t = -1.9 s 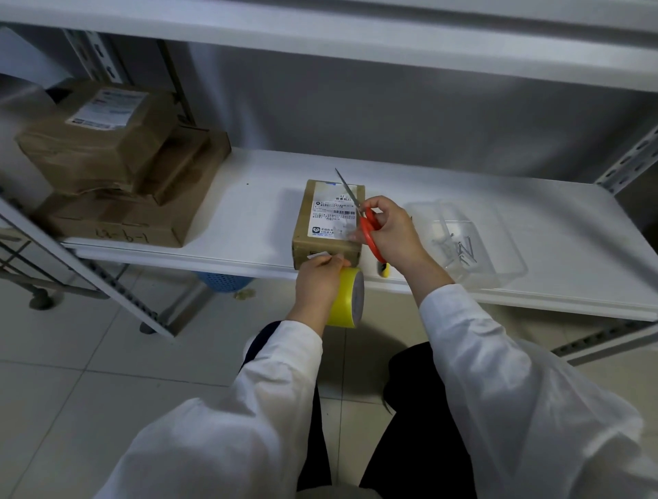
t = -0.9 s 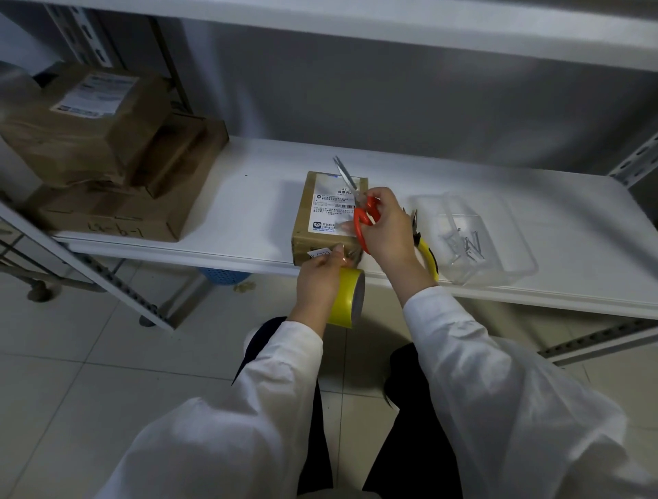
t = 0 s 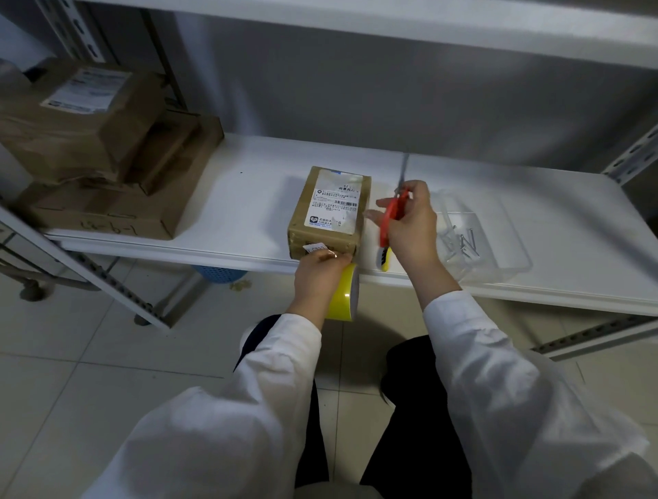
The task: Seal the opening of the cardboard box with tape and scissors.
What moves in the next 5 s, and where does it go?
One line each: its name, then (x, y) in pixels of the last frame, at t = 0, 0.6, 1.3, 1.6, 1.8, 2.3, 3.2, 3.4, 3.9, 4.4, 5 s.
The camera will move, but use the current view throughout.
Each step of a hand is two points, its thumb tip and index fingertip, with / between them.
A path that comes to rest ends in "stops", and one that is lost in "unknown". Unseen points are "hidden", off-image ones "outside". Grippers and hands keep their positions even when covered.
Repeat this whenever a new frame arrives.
yellow tape roll: (342, 293) (337, 294) (337, 304) (337, 302) (338, 303) (336, 305) (335, 306) (335, 304) (338, 309) (320, 313) (315, 311)
red-handled scissors: (396, 205) (351, 225) (351, 224) (351, 214) (377, 222) (406, 278) (375, 265) (376, 265) (381, 277) (378, 224) (343, 223)
left hand: (348, 252)/(345, 253) (360, 264)/(352, 259) (342, 262)/(343, 264) (336, 256)/(338, 265) (337, 257)/(342, 267) (337, 258)/(343, 269) (337, 258)/(341, 268) (338, 258)/(342, 267) (347, 269)/(345, 269) (326, 275)/(326, 278) (322, 271)/(325, 273)
right hand: (365, 214)/(394, 194) (338, 244)/(352, 216) (343, 239)/(352, 217) (346, 226)/(349, 208) (354, 252)/(375, 213) (384, 298)/(418, 292) (359, 286)/(389, 282) (363, 289)/(392, 280) (366, 303)/(398, 279) (356, 252)/(389, 222) (330, 249)/(354, 220)

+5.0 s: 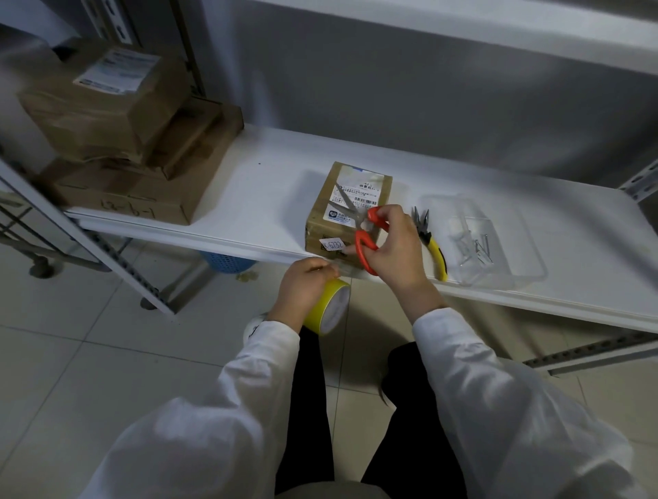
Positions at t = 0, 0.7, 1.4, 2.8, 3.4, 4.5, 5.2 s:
small cardboard box: (347, 213) (350, 214) (367, 215) (367, 214) (363, 212) (355, 212) (355, 212)
yellow tape roll: (328, 306) (317, 280) (341, 291) (348, 304) (334, 268) (321, 272) (320, 286)
red-handled scissors: (362, 220) (432, 226) (396, 196) (443, 189) (434, 207) (342, 194) (347, 188)
left hand: (338, 266)/(340, 268) (328, 238)/(332, 244) (339, 248)/(345, 253) (358, 263)/(358, 273) (346, 230)/(349, 236) (326, 229)/(334, 235) (339, 240)/(333, 245)
right hand: (347, 245)/(373, 217) (401, 219)/(420, 224) (367, 209)/(395, 202) (419, 182)/(437, 197) (400, 214)/(431, 214) (311, 221)/(349, 192) (324, 215)/(345, 179)

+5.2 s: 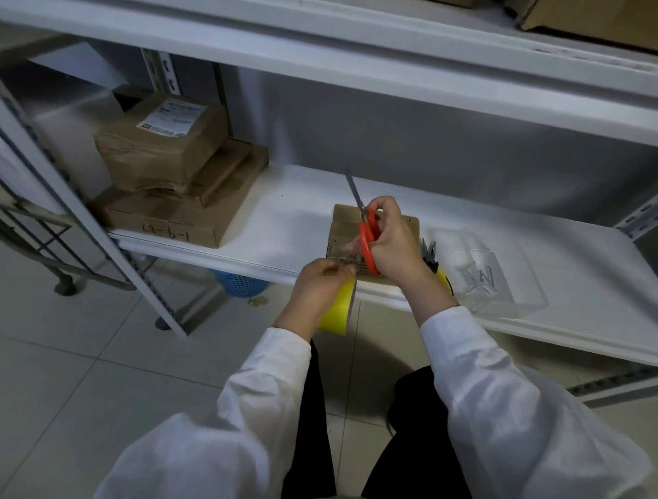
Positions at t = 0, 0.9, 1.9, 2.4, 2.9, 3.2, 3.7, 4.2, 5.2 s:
yellow tape roll: (338, 306) (333, 288) (332, 286) (335, 284) (339, 285) (332, 295) (338, 295) (341, 293) (337, 298)
red-handled scissors: (366, 219) (346, 212) (355, 212) (349, 211) (347, 217) (349, 215) (348, 219) (348, 221) (380, 279)
left hand: (357, 264)/(351, 269) (333, 252)/(333, 255) (336, 257)/(337, 256) (335, 243)/(338, 253) (347, 258)/(332, 253) (340, 258)/(331, 260) (332, 252)/(335, 266) (335, 250)/(341, 265) (335, 262)/(335, 264)
right hand: (345, 242)/(364, 212) (337, 229)/(350, 205) (344, 228)/(362, 207) (343, 225)/(358, 209) (349, 231)/(357, 212) (342, 235)/(357, 214) (344, 237)/(355, 213) (348, 236)/(359, 208) (358, 297)/(367, 277)

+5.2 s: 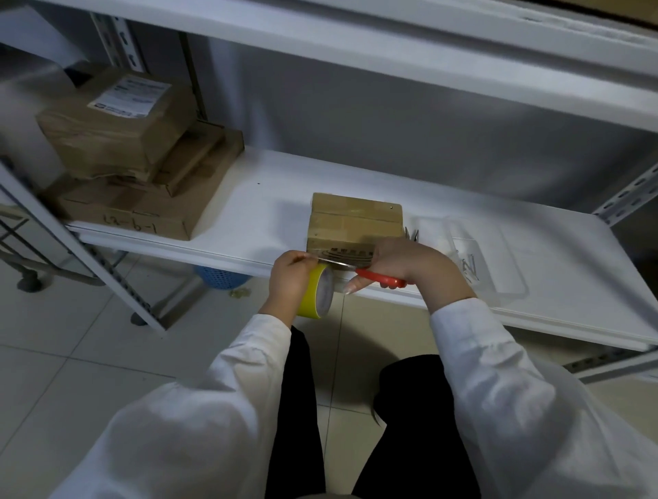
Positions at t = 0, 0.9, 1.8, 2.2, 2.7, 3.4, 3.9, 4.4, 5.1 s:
yellow tape roll: (317, 291) (315, 292) (314, 293) (305, 297) (298, 303) (288, 297) (295, 291) (294, 296) (320, 305)
red-handled scissors: (360, 272) (355, 269) (338, 266) (347, 267) (340, 210) (340, 222) (335, 227) stops
left hand: (313, 254)/(313, 256) (311, 256)/(313, 257) (313, 258)/(315, 256) (305, 261)/(306, 262) (322, 264)/(305, 268) (314, 245)/(292, 272) (315, 248)/(301, 263) (307, 251)/(296, 270) (331, 274)/(320, 282)
right hand: (337, 291)/(347, 269) (324, 287)/(350, 262) (323, 286)/(351, 259) (331, 292)/(356, 269) (346, 229)/(348, 199) (336, 239)/(348, 212) (335, 239)/(344, 214) (338, 239)/(341, 216) (339, 238)/(345, 212)

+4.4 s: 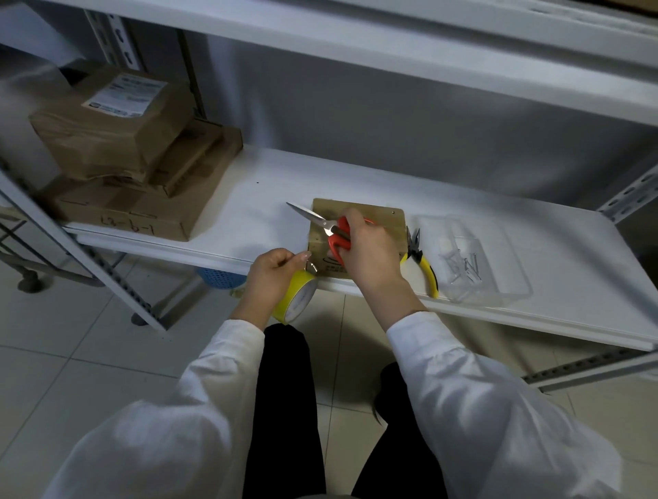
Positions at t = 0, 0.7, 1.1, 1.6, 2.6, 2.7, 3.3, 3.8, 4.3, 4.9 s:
yellow tape roll: (294, 297) (320, 307) (325, 309) (324, 300) (356, 302) (357, 303) (393, 306) (393, 295) (389, 295) (383, 299)
red-handled scissors: (331, 227) (333, 224) (333, 225) (425, 209) (400, 237) (400, 240) (436, 221) (427, 219) (419, 222) (406, 217)
left hand: (306, 251)/(296, 271) (331, 275)/(320, 284) (334, 274)/(325, 282) (329, 260)/(324, 273) (382, 283)/(358, 256) (381, 277)/(360, 258) (410, 264)/(400, 263) (404, 253)/(393, 257) (399, 255)/(387, 258) (392, 259)/(384, 264)
right hand: (338, 239)/(341, 216) (339, 238)/(345, 212) (340, 239)/(344, 212) (393, 220)/(419, 205) (371, 262)/(396, 237) (374, 263)/(400, 240) (407, 243)/(433, 220) (399, 235)/(426, 212) (396, 237)/(419, 216) (377, 229)/(410, 218)

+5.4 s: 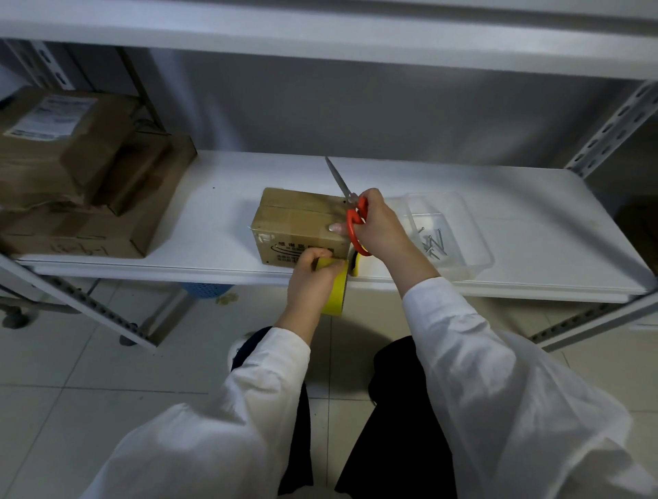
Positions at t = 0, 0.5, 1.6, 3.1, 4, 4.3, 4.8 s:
yellow tape roll: (333, 287) (336, 285) (329, 299) (332, 292) (331, 299) stops
red-handled scissors: (354, 205) (360, 207) (346, 214) (375, 245) (388, 276) (376, 263) (368, 261)
right hand: (326, 224)/(353, 205) (333, 226)/(356, 206) (330, 237)/(348, 212) (348, 251)/(394, 253) (361, 288)/(398, 293) (354, 277)/(391, 285) (359, 286)/(385, 269)

